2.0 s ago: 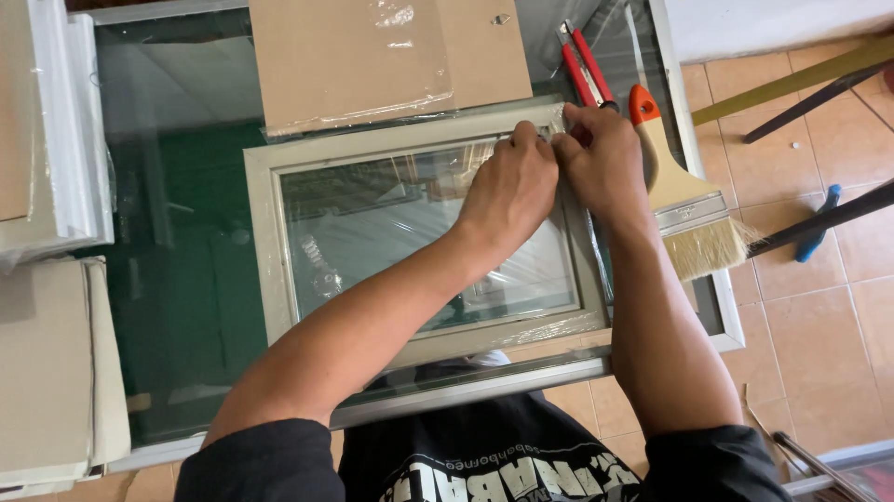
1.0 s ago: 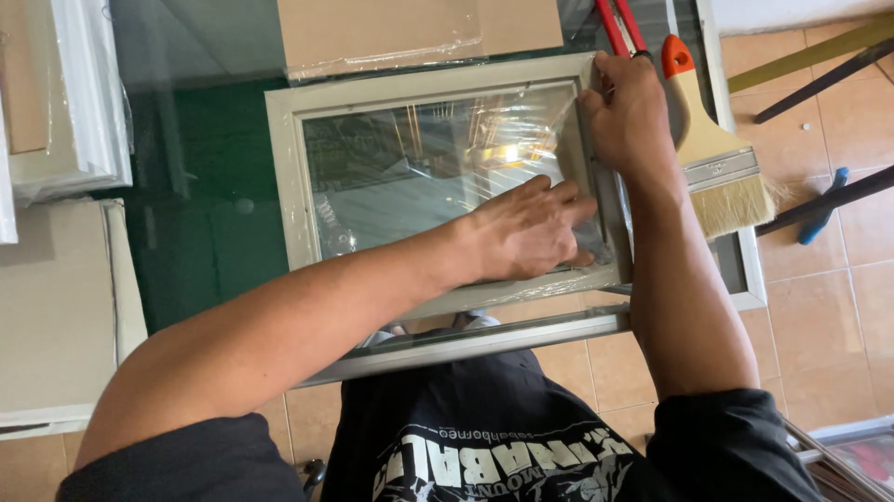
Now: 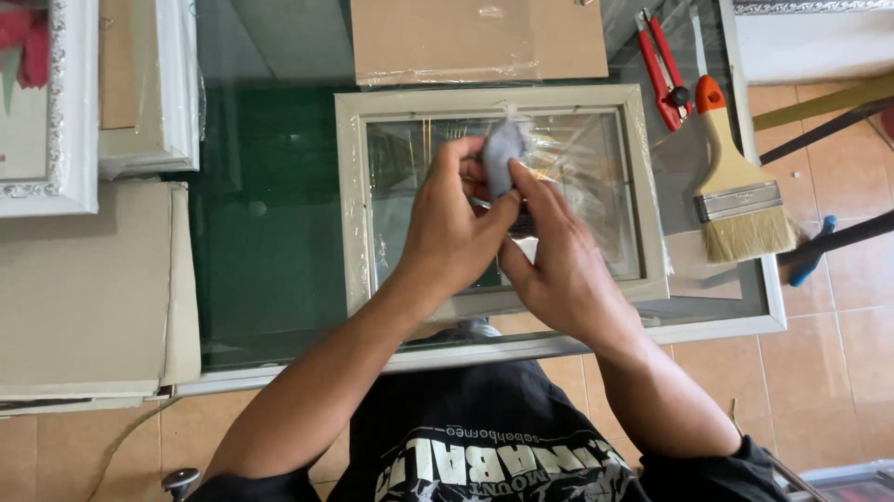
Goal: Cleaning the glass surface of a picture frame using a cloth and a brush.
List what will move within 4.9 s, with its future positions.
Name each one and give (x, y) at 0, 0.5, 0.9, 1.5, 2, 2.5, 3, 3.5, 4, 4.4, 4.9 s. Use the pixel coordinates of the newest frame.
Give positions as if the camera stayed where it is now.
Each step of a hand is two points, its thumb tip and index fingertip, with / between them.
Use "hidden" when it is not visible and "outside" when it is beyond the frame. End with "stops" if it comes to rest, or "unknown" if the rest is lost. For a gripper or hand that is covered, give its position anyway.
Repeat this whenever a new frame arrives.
small grey cloth: (504, 156) (615, 130) (400, 186) (378, 141) (680, 239) (382, 353) (572, 168) (417, 132) (609, 143) (401, 175) (555, 178)
left hand: (510, 200)/(484, 146) (337, 124)/(323, 93) (351, 120)/(338, 91) (353, 122)/(341, 99) (353, 122)/(345, 100) (354, 121)/(345, 97) stops
right hand: (509, 250)/(513, 169) (626, 148)/(632, 136) (424, 202)/(407, 182) (403, 159)/(374, 145) (683, 253)/(679, 220) (415, 366)/(375, 347) (576, 190)/(571, 179) (424, 160)/(422, 158) (604, 166)/(612, 165) (415, 222)/(392, 182) (558, 198)/(558, 191)

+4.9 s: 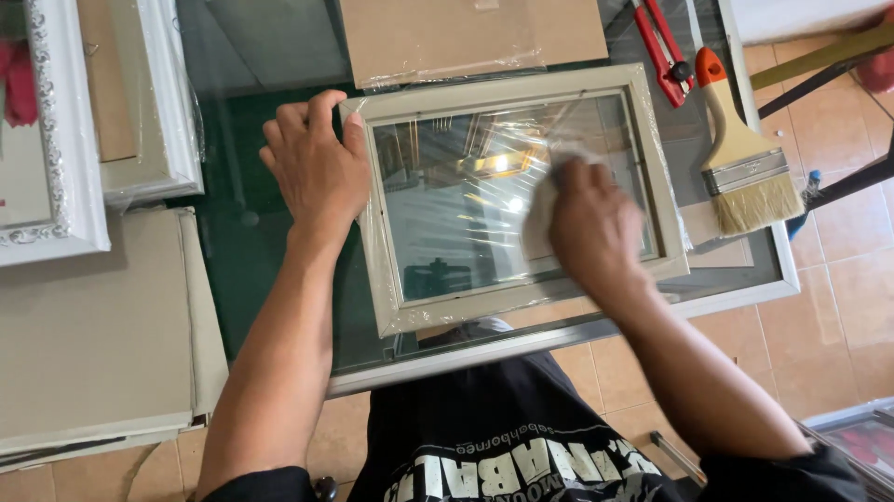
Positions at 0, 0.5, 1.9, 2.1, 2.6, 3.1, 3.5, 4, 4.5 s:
small grey cloth: (562, 167) (641, 198) (423, 134) (546, 121) (625, 187) (401, 221) (608, 145) (602, 114) (386, 133)
right hand: (566, 188)/(565, 180) (645, 218)/(649, 213) (447, 148)/(429, 131) (557, 126)/(548, 116) (621, 199)/(629, 207) (409, 253)/(404, 221) (598, 159)/(602, 157) (604, 134)/(599, 139) (404, 152)/(383, 130)

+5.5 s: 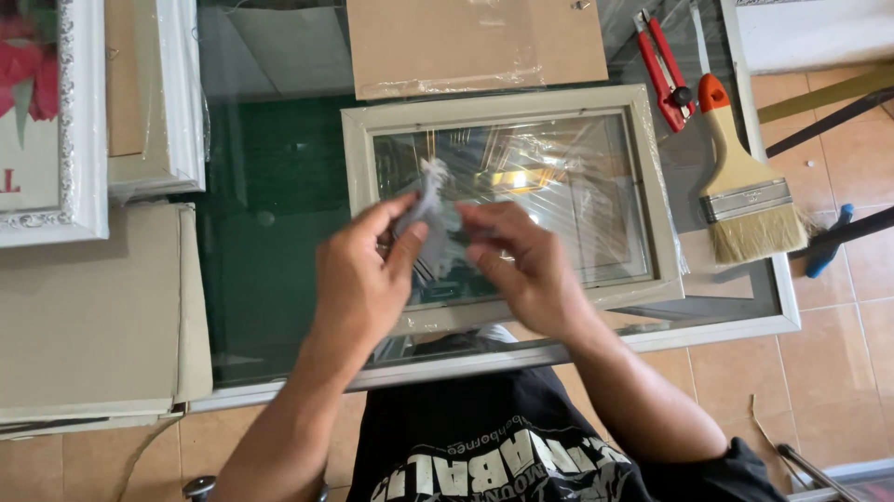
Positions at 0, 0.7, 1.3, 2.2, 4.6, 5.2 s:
small grey cloth: (430, 223) (435, 132) (574, 120) (627, 186) outside outside
wide paintbrush with orange-tipped handle: (739, 173) (739, 173) (739, 173) (739, 173) (678, 121) (660, 129)
left hand: (424, 228)/(421, 197) (434, 164)/(429, 159) (569, 147)/(568, 136) (603, 207)/(600, 209) (356, 160)/(334, 128) (357, 160)/(335, 127)
right hand: (464, 256)/(461, 214) (635, 119)/(636, 92) (632, 119)/(631, 91) (627, 123)/(627, 92) (736, 86)/(707, 78) (646, 130)/(635, 107)

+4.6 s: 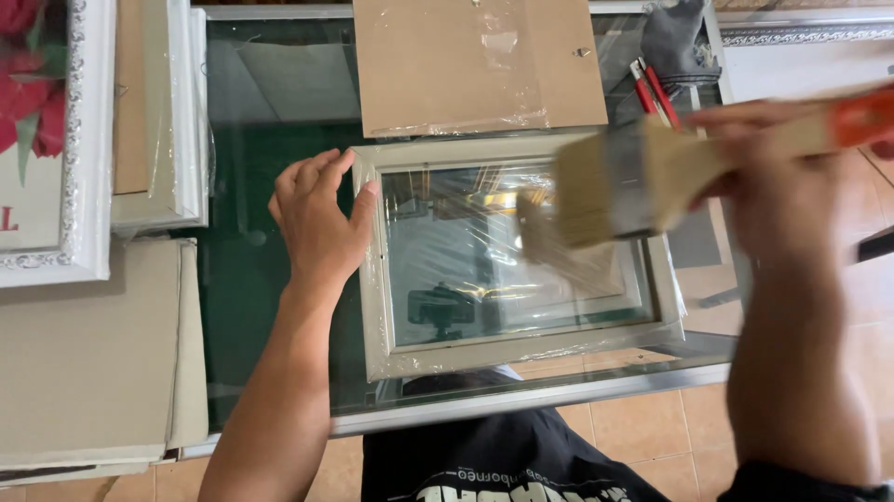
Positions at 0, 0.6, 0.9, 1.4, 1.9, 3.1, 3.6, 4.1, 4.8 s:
wide paintbrush with orange-tipped handle: (691, 165) (680, 175) (472, 251) (694, 246) (742, 285) (575, 328) (498, 346) (462, 395) (418, 334)
left hand: (373, 188)/(353, 155) (375, 188)/(353, 154) (376, 187)/(352, 153) (378, 183)/(356, 148) (379, 183)/(357, 147) (373, 188)/(364, 143) (374, 189)/(356, 139) (358, 175)/(353, 138) (400, 336)/(395, 319)
right hand: (747, 135)/(719, 125) (667, 175)/(654, 151) (461, 256)/(451, 207) (659, 231)/(660, 205) (712, 283)/(721, 243) (568, 329)/(540, 310) (510, 335)/(468, 333) (480, 383)/(435, 373) (619, 278)/(640, 227)

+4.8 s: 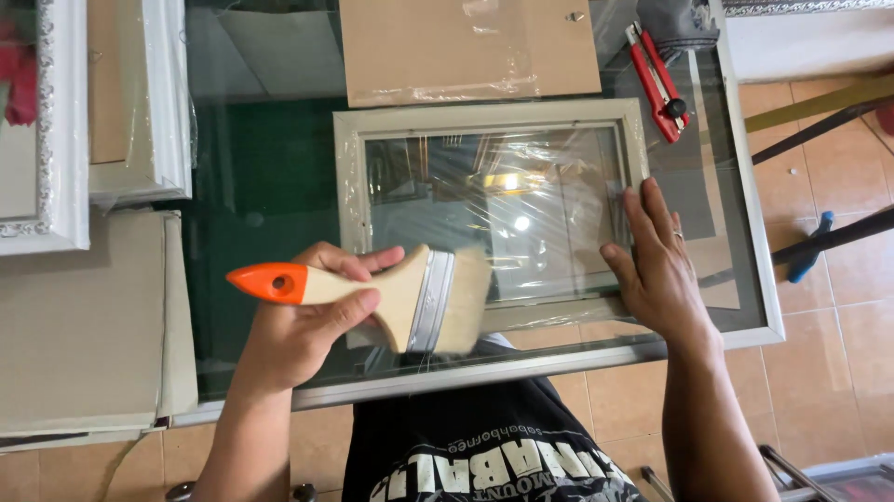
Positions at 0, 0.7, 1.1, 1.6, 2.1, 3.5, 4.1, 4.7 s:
wide paintbrush with orange-tipped handle: (384, 296) (344, 267) (501, 177) (269, 167) (446, 150) (417, 130) (505, 141) (603, 146)
left hand: (374, 302)/(369, 285) (368, 268)/(361, 260) (517, 186)/(505, 180) (308, 171)/(304, 160) (456, 138)/(453, 124) (342, 115)/(338, 115) (352, 121)/(340, 120) (352, 120)/(340, 120)
right hand: (606, 249)/(628, 197) (599, 248)/(626, 189) (623, 244)/(629, 197) (625, 249)/(625, 200) (626, 248)/(626, 199) (407, 164)/(384, 118) (483, 169)/(468, 136) (590, 173)/(574, 149)

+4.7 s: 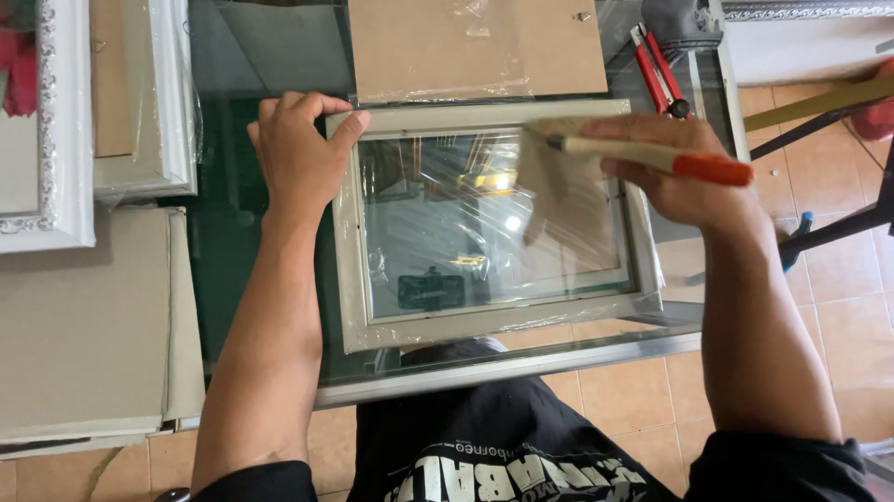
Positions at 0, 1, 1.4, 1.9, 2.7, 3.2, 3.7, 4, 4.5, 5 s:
wide paintbrush with orange-tipped handle: (622, 151) (608, 134) (489, 190) (703, 163) (495, 262) (738, 230) (438, 333) (464, 158) (519, 202) (619, 178)
left hand: (364, 118)/(351, 118) (345, 113)/(345, 116) (348, 115)/(345, 117) (347, 115)/(344, 117) (347, 115)/(342, 116) (349, 115)/(344, 119) (343, 115)/(341, 119) (363, 118)/(346, 118) stops
right hand: (607, 177)/(593, 153) (583, 141)/(574, 94) (464, 193)/(454, 141) (669, 164)/(664, 128) (469, 254)/(470, 207) (696, 233)/(702, 189) (438, 328)/(390, 308) (460, 191)/(442, 158) (522, 214)/(495, 197) (609, 198)/(595, 176)

